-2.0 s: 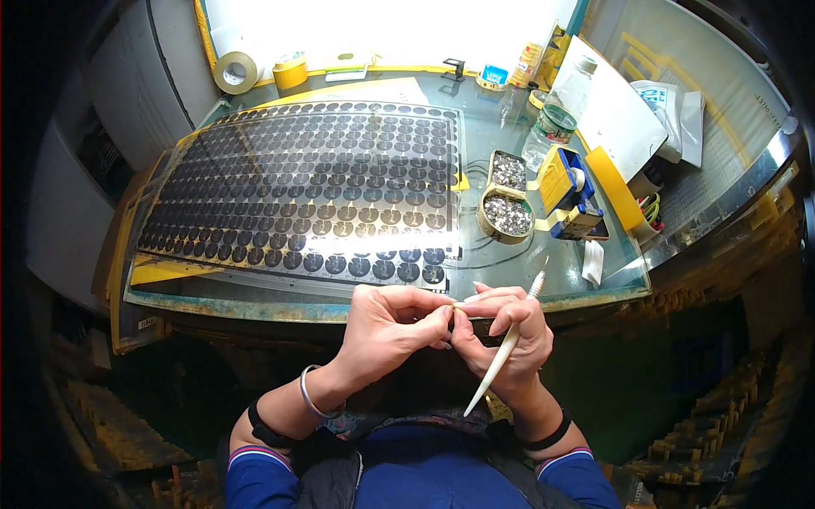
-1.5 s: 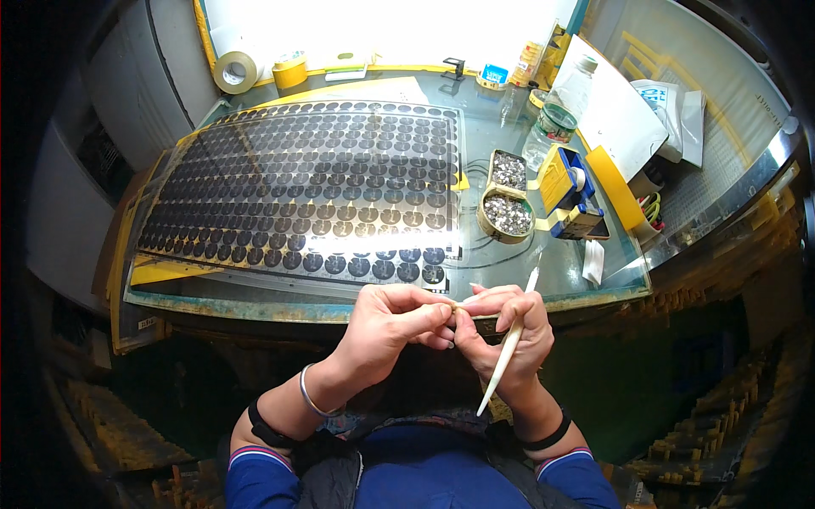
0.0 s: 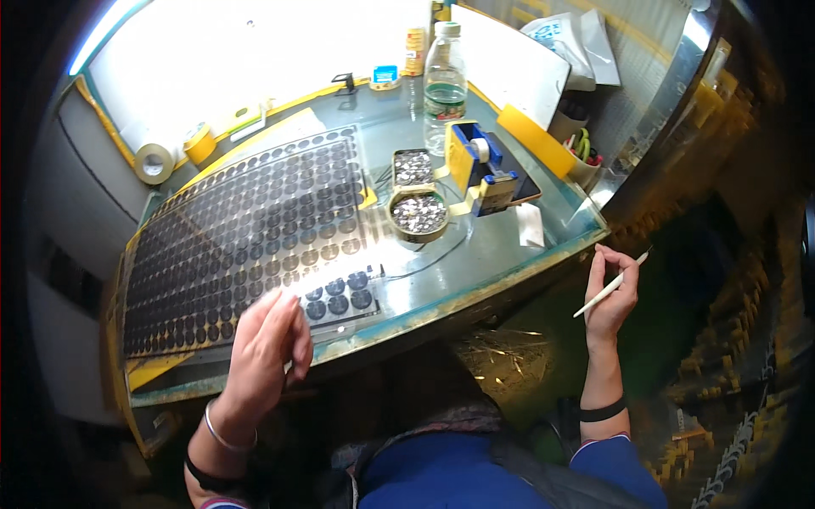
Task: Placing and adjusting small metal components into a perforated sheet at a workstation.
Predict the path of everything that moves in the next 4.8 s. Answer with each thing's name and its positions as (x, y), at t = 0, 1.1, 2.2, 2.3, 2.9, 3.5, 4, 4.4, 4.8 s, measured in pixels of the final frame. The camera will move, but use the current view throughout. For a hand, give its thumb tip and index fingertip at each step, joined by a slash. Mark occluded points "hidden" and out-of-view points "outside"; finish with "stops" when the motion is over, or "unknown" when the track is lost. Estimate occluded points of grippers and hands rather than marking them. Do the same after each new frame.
white craft knife: (610, 286) (469, 270) (474, 268) (474, 267) (477, 258) (412, 259) (454, 265) (412, 280) (491, 326)
clear sheet with black circles: (248, 242) (248, 242) (246, 249) (247, 249) (229, 264) (247, 326) (254, 235) (276, 207) (266, 222)
left hand: (292, 290)/(295, 329) (396, 192)/(398, 176) (387, 346)/(376, 311) (387, 344)/(376, 312) (252, 382)/(229, 386) (316, 498)/(305, 490) (259, 434)/(264, 435) (373, 373)/(360, 329) (369, 358)/(348, 323)
right hand: (593, 255)/(600, 255) (431, 246)/(439, 243) (437, 244)/(446, 244) (437, 243)/(446, 243) (426, 239)/(429, 222) (373, 271)/(366, 241) (409, 232)/(405, 223) (380, 267)/(386, 237) (439, 300)/(430, 271)

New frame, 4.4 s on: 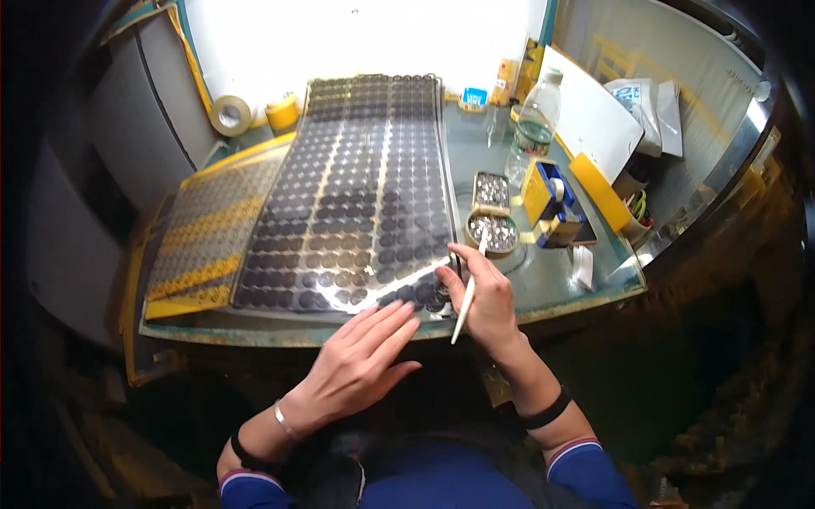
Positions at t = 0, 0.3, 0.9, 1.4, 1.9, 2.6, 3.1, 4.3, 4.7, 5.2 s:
white craft knife: (469, 290) (534, 345) (486, 358) (476, 365) (472, 367) (469, 328) (486, 317) (478, 310) stops
small taped metal piece: hidden hidden (426, 315) (426, 315) (426, 315) (432, 304) (423, 289) stops
left hand: (412, 366)/(415, 322) (410, 353)/(401, 315) (419, 355)/(416, 322) (416, 352)/(422, 329) (417, 348)/(420, 327) (424, 316)/(423, 309) (417, 289)/(418, 288) (418, 299)/(420, 291) stops
right hand: (443, 271)/(455, 246) (496, 311)/(491, 285) (455, 345)/(452, 335) (452, 345)/(448, 338) (447, 333)/(446, 327) (431, 324)/(437, 286) (433, 315)/(447, 279) (432, 296)/(450, 280) (428, 300)/(447, 284) (427, 302)/(445, 289)

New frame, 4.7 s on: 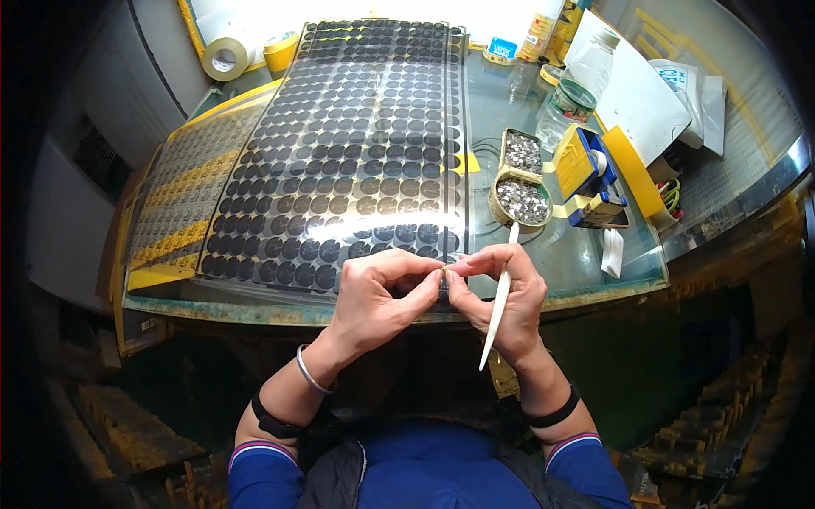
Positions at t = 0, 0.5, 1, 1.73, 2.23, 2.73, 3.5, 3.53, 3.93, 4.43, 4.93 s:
white craft knife: (500, 295) (498, 296) (498, 296) (496, 294) (500, 291) (517, 287) (648, 338) (647, 339) (637, 340) (476, 289) (466, 306)
small taped metal piece: (444, 268) (443, 270) (444, 271) (443, 272) (443, 274) (427, 259) hidden hidden hidden (417, 255) (418, 258)
left hand: (434, 277)/(439, 267) (433, 278)/(439, 269) (434, 278)/(440, 270) (433, 280)/(437, 273) (432, 275)/(436, 273) (416, 256)/(426, 264) (387, 254)/(396, 263) (388, 254)/(397, 263) (397, 253)/(407, 259) (412, 256)/(425, 262) (413, 260)/(420, 269)
right hand: (447, 275)/(471, 259) (445, 277)/(468, 264) (445, 277)/(468, 267) (449, 278)/(480, 274) (451, 277)/(485, 272) (466, 268)/(500, 261) (648, 308)/(655, 318) (646, 309)/(654, 319) (641, 301)/(645, 305) (424, 256)/(424, 236) (425, 259)/(421, 252)

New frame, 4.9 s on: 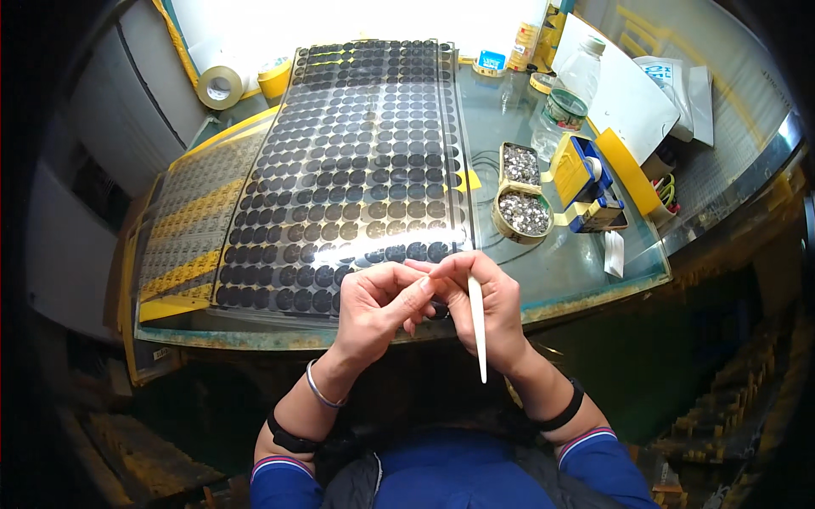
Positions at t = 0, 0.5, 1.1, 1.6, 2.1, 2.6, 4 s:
white craft knife: (478, 318) (474, 319) (484, 294) (481, 295) (512, 257) hidden (496, 239)
folded white tissue: (614, 253) (614, 253) (614, 253) (614, 253) (614, 253) (614, 253) (596, 46)
left hand: (424, 279)/(431, 286) (418, 272)/(429, 282) (402, 251)/(432, 264) (402, 252)/(433, 265) (418, 279)/(417, 286) (414, 276)/(417, 269) (445, 306)/(447, 306)
right hand: (435, 276)/(431, 270) (436, 278)/(428, 262) (447, 263)/(448, 237) (449, 261)/(451, 234) (480, 235)/(489, 217) (571, 254)/(587, 238) (592, 62)/(591, 43)

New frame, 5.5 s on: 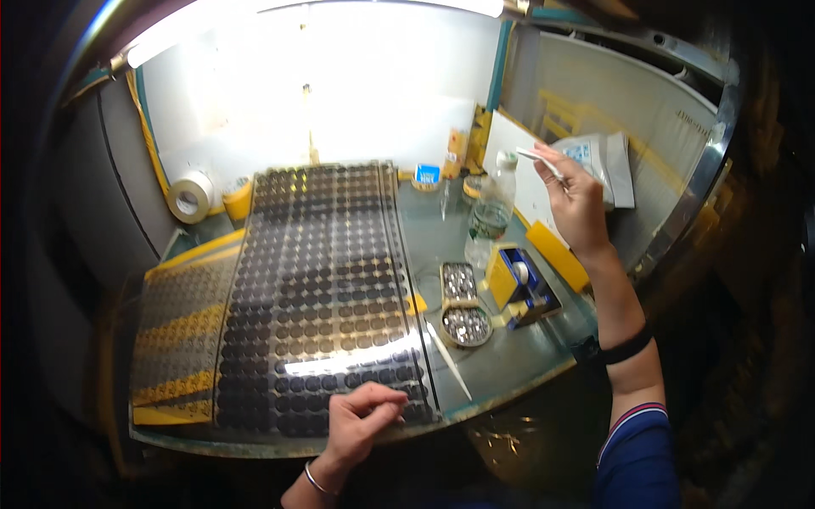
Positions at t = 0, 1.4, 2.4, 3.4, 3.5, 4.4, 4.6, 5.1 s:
white craft knife: (447, 359) (447, 359) (447, 359) (435, 347) (436, 347) (532, 358) (528, 356) (583, 363)
folded white tissue: (542, 164) (431, 376) (560, 347) (549, 343) stops
left hand: (392, 406)/(400, 399) (378, 390)/(373, 365) (380, 392)/(374, 366) (375, 393)/(369, 388) (371, 392)/(366, 387) (430, 328)/(425, 319) (435, 314)/(437, 298) (417, 440)/(411, 408)
right hand: (533, 172)/(527, 156) (426, 375)/(416, 361) (543, 341)/(545, 326) (434, 375)/(424, 349) (433, 375)/(424, 351) (496, 363)/(492, 351) (496, 356)/(492, 347) (547, 364)/(563, 340)

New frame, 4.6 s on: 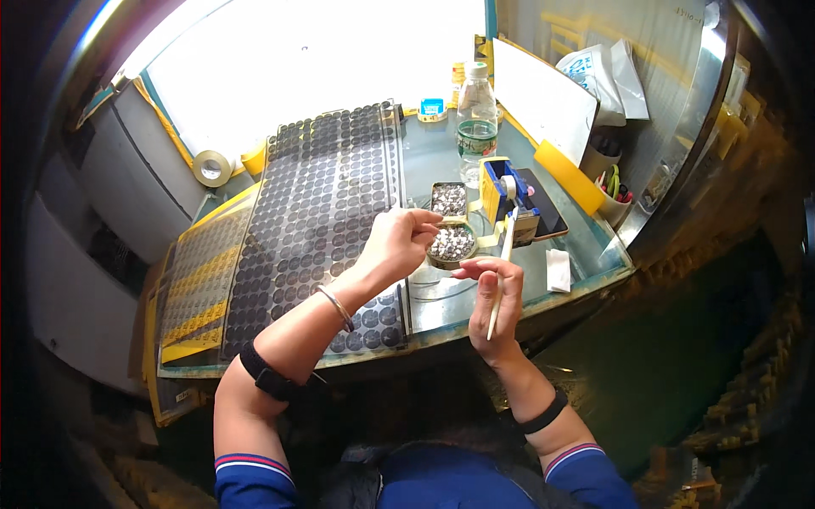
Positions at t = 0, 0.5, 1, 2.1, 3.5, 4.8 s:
white craft knife: (503, 270) (593, 295) (546, 321) (465, 345) (462, 334) (474, 340)
folded white tissue: (558, 270) (558, 270) (494, 315) (417, 364) stops
left hand: (431, 233)/(435, 218) (400, 364)/(392, 327) (400, 362)/(392, 326) (408, 352)/(425, 350) (399, 363)/(410, 348) (403, 358)/(413, 354)
right hand: (482, 274)/(480, 264) (560, 297)/(575, 268) (524, 321)/(525, 317) (441, 372)/(435, 363) (440, 364)/(439, 355) (453, 361)/(447, 360)

